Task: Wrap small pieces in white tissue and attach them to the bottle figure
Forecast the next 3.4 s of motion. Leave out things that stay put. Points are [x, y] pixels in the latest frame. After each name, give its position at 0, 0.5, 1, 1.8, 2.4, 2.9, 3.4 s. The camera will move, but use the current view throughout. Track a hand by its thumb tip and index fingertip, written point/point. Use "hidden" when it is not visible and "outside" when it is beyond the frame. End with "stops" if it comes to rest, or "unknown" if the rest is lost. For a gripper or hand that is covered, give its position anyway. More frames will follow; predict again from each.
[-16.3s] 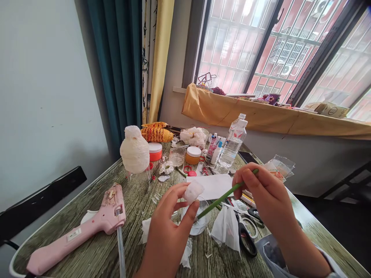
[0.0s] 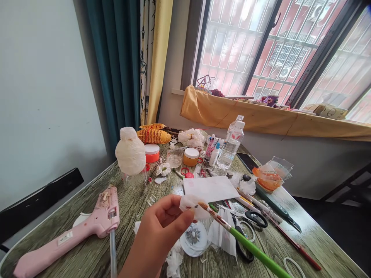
small tissue-wrapped white piece: [194, 206] [193, 206] [196, 208] [204, 222] [207, 221] [193, 202] [184, 199]
green-handled paintbrush: hidden hidden hidden [228, 202] [228, 205] [275, 201] [238, 225]
left hand: [197, 207]/[195, 204] [198, 206]/[194, 204] [199, 215]/[197, 200] [202, 227]/[203, 212] [199, 224]/[202, 213] [186, 208]/[185, 203] [183, 203]/[172, 192]

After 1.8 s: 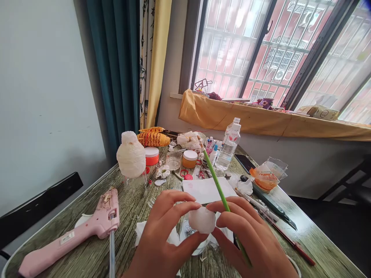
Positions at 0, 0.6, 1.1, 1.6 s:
small tissue-wrapped white piece: [202, 220] [205, 219] [192, 202] [183, 199]
green-handled paintbrush: [224, 201] [224, 203] [266, 198] [233, 222]
left hand: [201, 226]/[202, 211] [198, 223]/[200, 212] [185, 208]/[184, 203] [182, 203]/[172, 193]
right hand: [224, 221]/[213, 228] [222, 220]/[212, 226] [258, 226]/[241, 215] [249, 216]/[234, 234]

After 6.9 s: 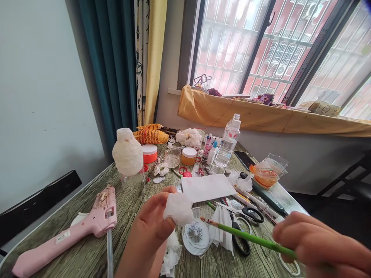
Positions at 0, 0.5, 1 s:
small tissue-wrapped white piece: [179, 208] [197, 214] [205, 219]
green-handled paintbrush: hidden [244, 212] [235, 214]
left hand: [171, 212]/[167, 193] [195, 218]/[188, 208] [203, 223]/[196, 216]

